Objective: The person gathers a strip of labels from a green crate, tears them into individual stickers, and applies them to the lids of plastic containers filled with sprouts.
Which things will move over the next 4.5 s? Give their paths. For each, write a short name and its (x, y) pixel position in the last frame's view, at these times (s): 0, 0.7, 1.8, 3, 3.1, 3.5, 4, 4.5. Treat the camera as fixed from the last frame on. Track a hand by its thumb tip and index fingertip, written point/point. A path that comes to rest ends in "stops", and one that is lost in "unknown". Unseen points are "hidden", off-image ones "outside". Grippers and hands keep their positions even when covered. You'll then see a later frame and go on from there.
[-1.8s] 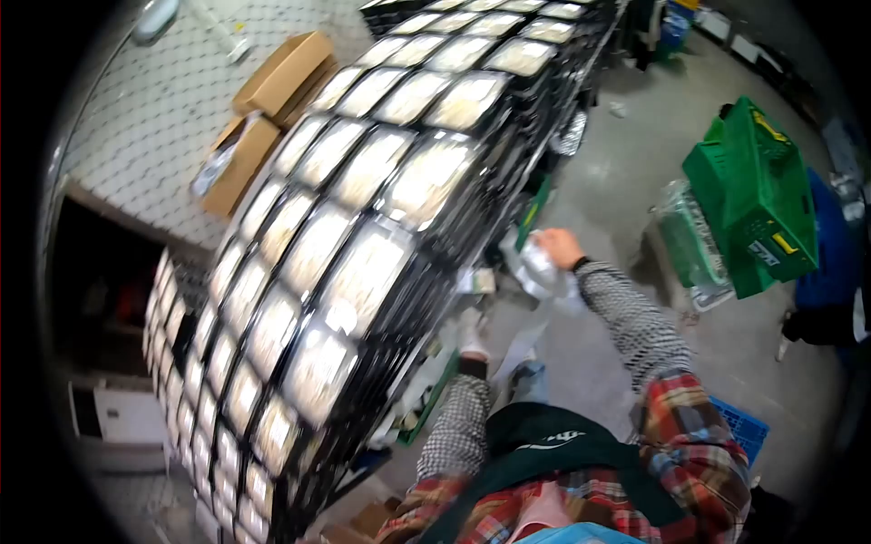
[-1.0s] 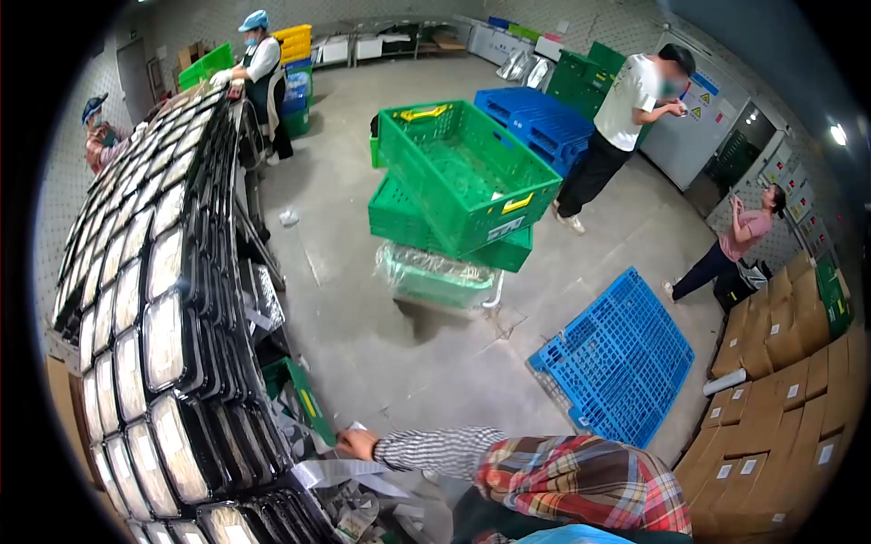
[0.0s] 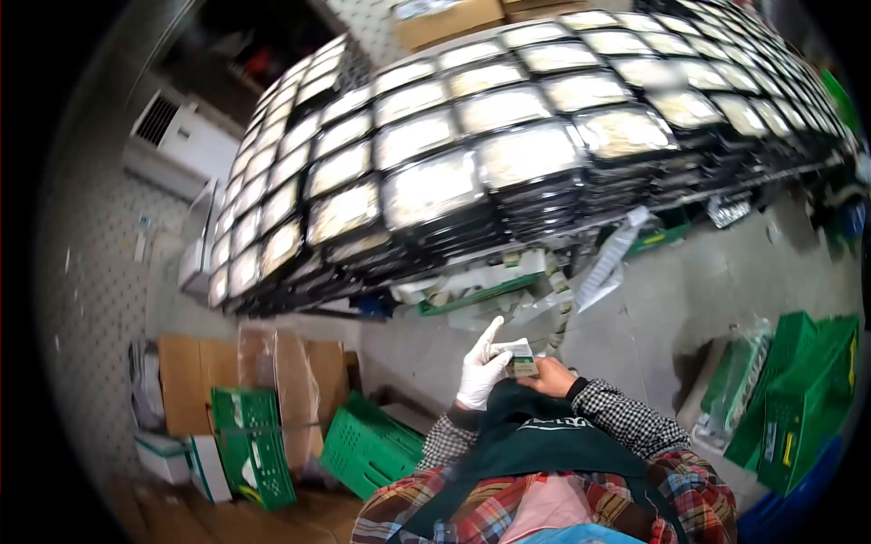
green crate heaped with tangled labels: (479, 286) (464, 281) (451, 339) (383, 455) stops
tangled bunch of label strips: (520, 358) (527, 260) (462, 330) (327, 491) (285, 494) (293, 513) (359, 475) (341, 511)
left hand: (509, 354)/(497, 320) (429, 304)/(432, 305) (458, 435)/(451, 428) outside (357, 543)/outside (383, 501)/(376, 508) (386, 501)/(388, 501) (351, 520)/(356, 511)
right hand: (521, 383)/(523, 372) (529, 266)/(533, 256) (519, 312)/(514, 304) (275, 444)/(277, 437) (240, 464)/(241, 463) (230, 526)/(233, 530) (337, 425)/(329, 421) (345, 512)/(339, 510)

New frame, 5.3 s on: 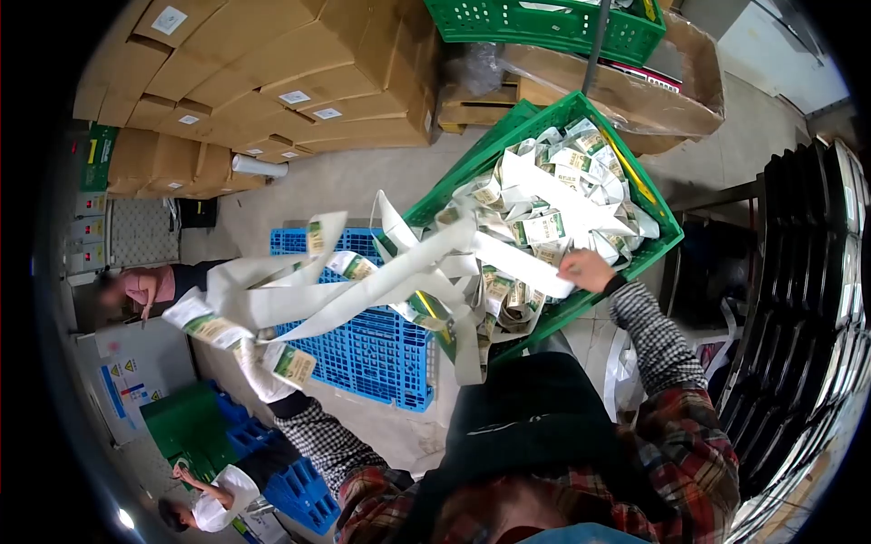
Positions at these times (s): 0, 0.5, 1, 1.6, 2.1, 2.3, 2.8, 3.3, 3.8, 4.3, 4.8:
tangled bunch of label strips: (395, 279) (429, 275) (448, 264) (536, 244) (518, 259) (506, 256) (515, 236) (527, 230) (517, 231) (534, 217) (543, 227)
left hand: (245, 341)/(247, 332) (290, 335)/(271, 316) (342, 295)/(331, 277) (508, 281)/(485, 241) (477, 279)/(482, 259) (407, 284)/(403, 267) (461, 280)/(459, 269) (431, 244)/(423, 228) (455, 291)/(450, 280) (465, 253)/(468, 249) (583, 304)/(579, 235)
right hand: (561, 278)/(564, 274) (612, 219)/(613, 222) (501, 281)/(506, 267) (631, 293)/(630, 272) (591, 305)/(594, 280) (617, 254)/(642, 223) (525, 254)/(524, 246) (609, 223)/(617, 211) (597, 195)/(597, 185) (606, 189)/(595, 169) (588, 216)/(583, 208)

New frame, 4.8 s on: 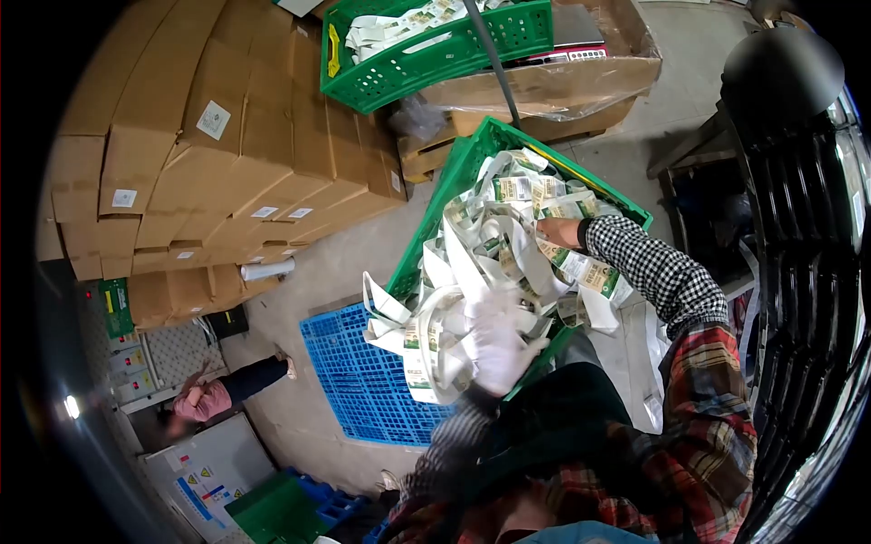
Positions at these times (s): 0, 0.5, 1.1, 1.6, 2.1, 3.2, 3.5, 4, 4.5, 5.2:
tangled bunch of label strips: (490, 279) (503, 258) (489, 251) (495, 268) (507, 257) (472, 276) (467, 284) (475, 292) (483, 285) (500, 292)
left hand: (544, 344)/(511, 287) (508, 248)/(507, 238) (504, 251)/(505, 240) (526, 325)/(536, 300) (531, 255)/(543, 238) (525, 301)/(487, 274) (488, 311)/(475, 293) (509, 313)/(494, 289) (501, 292)/(495, 282) (479, 303)/(468, 276)
right hand: (540, 243)/(535, 234) (570, 206)/(563, 217) (544, 260)/(546, 226) (587, 227)/(586, 207) (611, 286)/(614, 262) (455, 255)/(440, 223) (527, 235)/(518, 222) (461, 258)/(455, 246) (458, 236)/(445, 233) (502, 253)/(498, 251)

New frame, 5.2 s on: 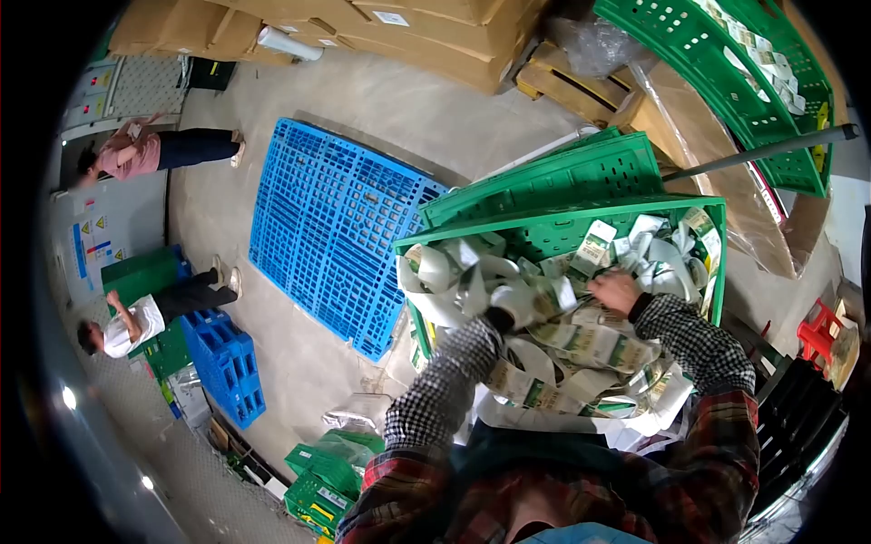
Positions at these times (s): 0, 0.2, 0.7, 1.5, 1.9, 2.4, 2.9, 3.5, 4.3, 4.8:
green crate heaped with tangled labels: (569, 316) (569, 316) (569, 316) (569, 316) (569, 316) (569, 316) (569, 316) (570, 302) (307, 233) (349, 217)
tangled bunch of label strips: (565, 326) (560, 329) (555, 321) (555, 328) (558, 327) (548, 328) (553, 322) (563, 304) (317, 241) (348, 222)
left hand: (538, 319)/(545, 277) (567, 340)/(567, 317) (564, 350)/(572, 325) (569, 346)/(575, 320) (550, 321)/(538, 296) (457, 340)/(448, 318) (423, 333)/(414, 318) (443, 356)/(437, 342) (232, 297)/(231, 288) (282, 381)/(281, 381)
right hand: (597, 293)/(594, 286) (575, 273)/(563, 247) (533, 293)/(536, 292) (493, 262)/(499, 228) (491, 253)/(484, 253) (595, 240)/(589, 238) (735, 300)/(740, 291) (702, 327)/(707, 312) (381, 227)/(381, 216) (393, 210)/(396, 201)

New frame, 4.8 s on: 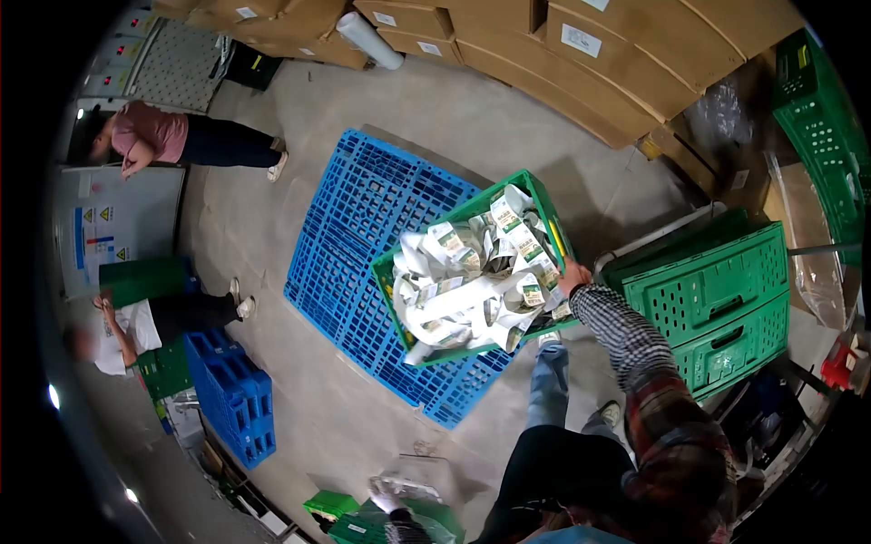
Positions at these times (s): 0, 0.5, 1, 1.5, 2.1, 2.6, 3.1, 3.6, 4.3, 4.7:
green crate heaped with tangled labels: (476, 272) (511, 281) stops
green crate partly filled with folded labels: (823, 143) (823, 143) (833, 144) (835, 149) hidden hidden (776, 394) (761, 382) (761, 382) (753, 390)
tangled bunch of label strips: (474, 279) (511, 286) stops
strip of green and white labels: hidden hidden hidden hidden hidden hidden hidden (701, 386) (768, 487) (741, 533)
left hand: (375, 477)/(367, 473) (501, 397)/(484, 383) (768, 339)/(757, 321) unknown
right hand: (562, 275)/(565, 264) (775, 256)/(775, 247) unknown

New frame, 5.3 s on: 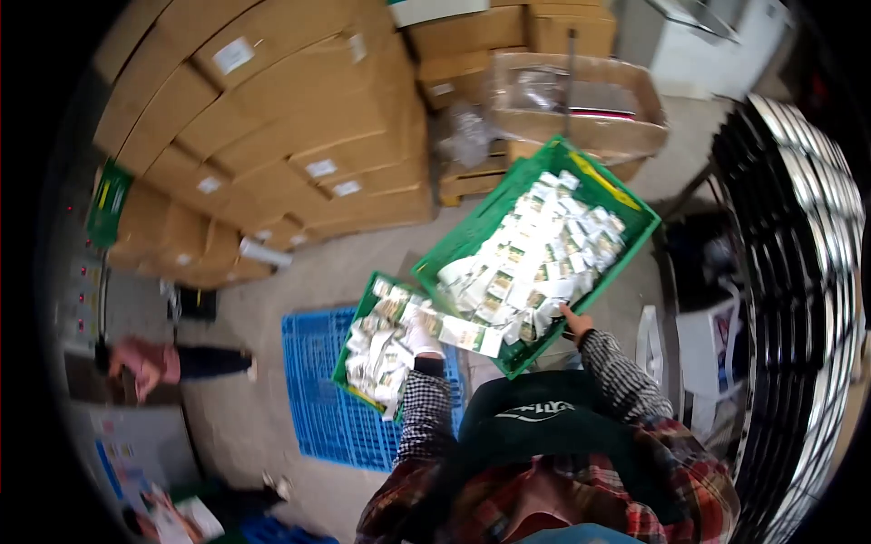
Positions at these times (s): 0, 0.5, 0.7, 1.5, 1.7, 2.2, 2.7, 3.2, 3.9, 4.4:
green crate partly filled with folded labels: (538, 256) (529, 255) (544, 258) (597, 252) (610, 248) (616, 250) (668, 220) (680, 214) (687, 193) (758, 122)
strip of green and white labels: (435, 322) (444, 304) (448, 281) (509, 202) (512, 194) (593, 166) (606, 161) (655, 157) (698, 129) (790, 198)
left hand: (414, 309)/(422, 303) (438, 284)/(444, 285) (440, 261)/(439, 265) (504, 170)/(512, 163) (515, 163)/(526, 157) (616, 139)/(622, 145) (607, 151)/(610, 161) (658, 151)/(660, 161) (682, 117)/(684, 124) (787, 202)/(786, 218)
right hand: (561, 307)/(568, 315) (557, 317)/(573, 317) (556, 319)/(570, 324) (582, 298)/(576, 308) (689, 373)/(708, 393) (605, 385)/(604, 390) (636, 289)/(628, 294) (644, 249)/(635, 258) (669, 182)/(664, 194) (810, 210)/(815, 221)

